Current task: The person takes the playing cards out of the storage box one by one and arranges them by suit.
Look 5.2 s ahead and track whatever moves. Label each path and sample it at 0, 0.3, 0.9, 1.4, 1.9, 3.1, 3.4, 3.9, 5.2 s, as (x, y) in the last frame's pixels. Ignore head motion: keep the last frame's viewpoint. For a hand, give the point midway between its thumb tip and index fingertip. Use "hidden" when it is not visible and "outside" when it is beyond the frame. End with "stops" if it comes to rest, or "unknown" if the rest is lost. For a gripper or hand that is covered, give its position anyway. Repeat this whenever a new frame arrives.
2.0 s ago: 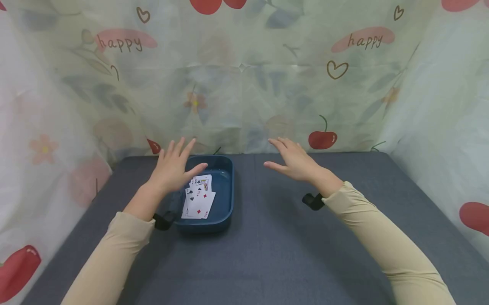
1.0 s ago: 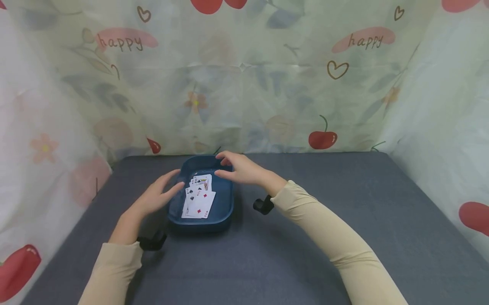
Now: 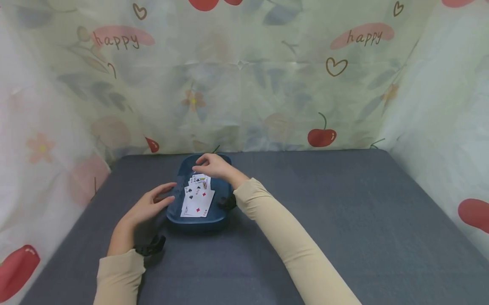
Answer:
two of diamonds playing card: (201, 202) (201, 202) (201, 203) (200, 203) (195, 194) (234, 158) (248, 157) (254, 166) (254, 172)
right hand: (197, 166) (196, 174) (199, 187) (199, 192) (197, 183) (237, 154) (250, 153) (255, 160) (256, 164)

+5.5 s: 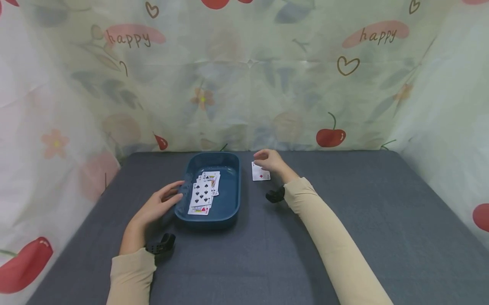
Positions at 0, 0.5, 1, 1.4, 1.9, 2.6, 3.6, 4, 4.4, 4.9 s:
eight of spades playing card: (202, 194) (202, 194) (202, 194) (202, 194) (202, 194) (202, 194) (198, 181) (215, 170) (236, 164) (258, 162)
right hand: (255, 159) (230, 156) (205, 163) (201, 173) (203, 180) (203, 187) (199, 166) (216, 160) (236, 156) (257, 155)

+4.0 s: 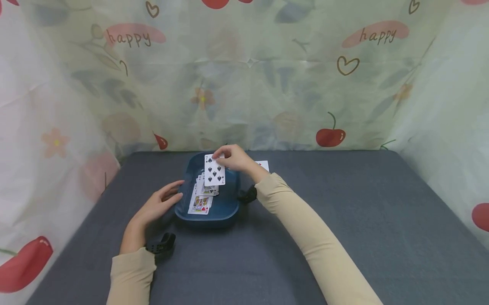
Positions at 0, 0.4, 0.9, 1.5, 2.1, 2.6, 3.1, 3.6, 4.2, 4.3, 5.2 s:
eight of spades playing card: (215, 169) (236, 164) (258, 161) (281, 164) (284, 167) stops
right hand: (216, 159) (236, 155) (257, 154) (281, 159) (284, 162) (284, 163) (288, 161) (272, 157) (235, 155) (229, 156) (207, 170)

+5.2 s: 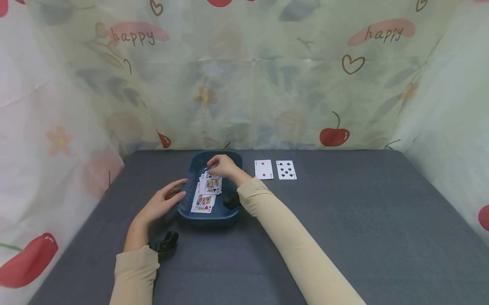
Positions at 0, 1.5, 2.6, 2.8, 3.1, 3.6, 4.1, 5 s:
king of spades playing card: (212, 184) (211, 185) (212, 167) (221, 164) (235, 161) (260, 160) (282, 162) (313, 166)
right hand: (210, 169) (212, 180) (213, 160) (221, 158) (235, 156) (259, 156) (280, 156) (312, 162)

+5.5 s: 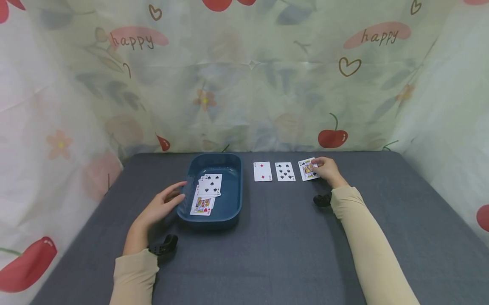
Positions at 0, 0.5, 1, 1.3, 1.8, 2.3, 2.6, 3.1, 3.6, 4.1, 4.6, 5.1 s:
right hand: (310, 166) (310, 167) (307, 164) (290, 159) (252, 155) (218, 159) (209, 163) (208, 173) (212, 179) stops

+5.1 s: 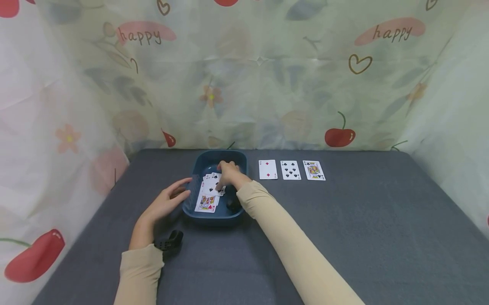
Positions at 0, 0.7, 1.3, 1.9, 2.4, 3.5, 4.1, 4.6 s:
five of spades playing card: (214, 185) (210, 185) (210, 181) (217, 169) (243, 167) (293, 184) (296, 191) (296, 192)
right hand: (218, 178) (217, 173) (218, 165) (222, 152) (246, 152) (294, 168) (297, 176) (297, 178)

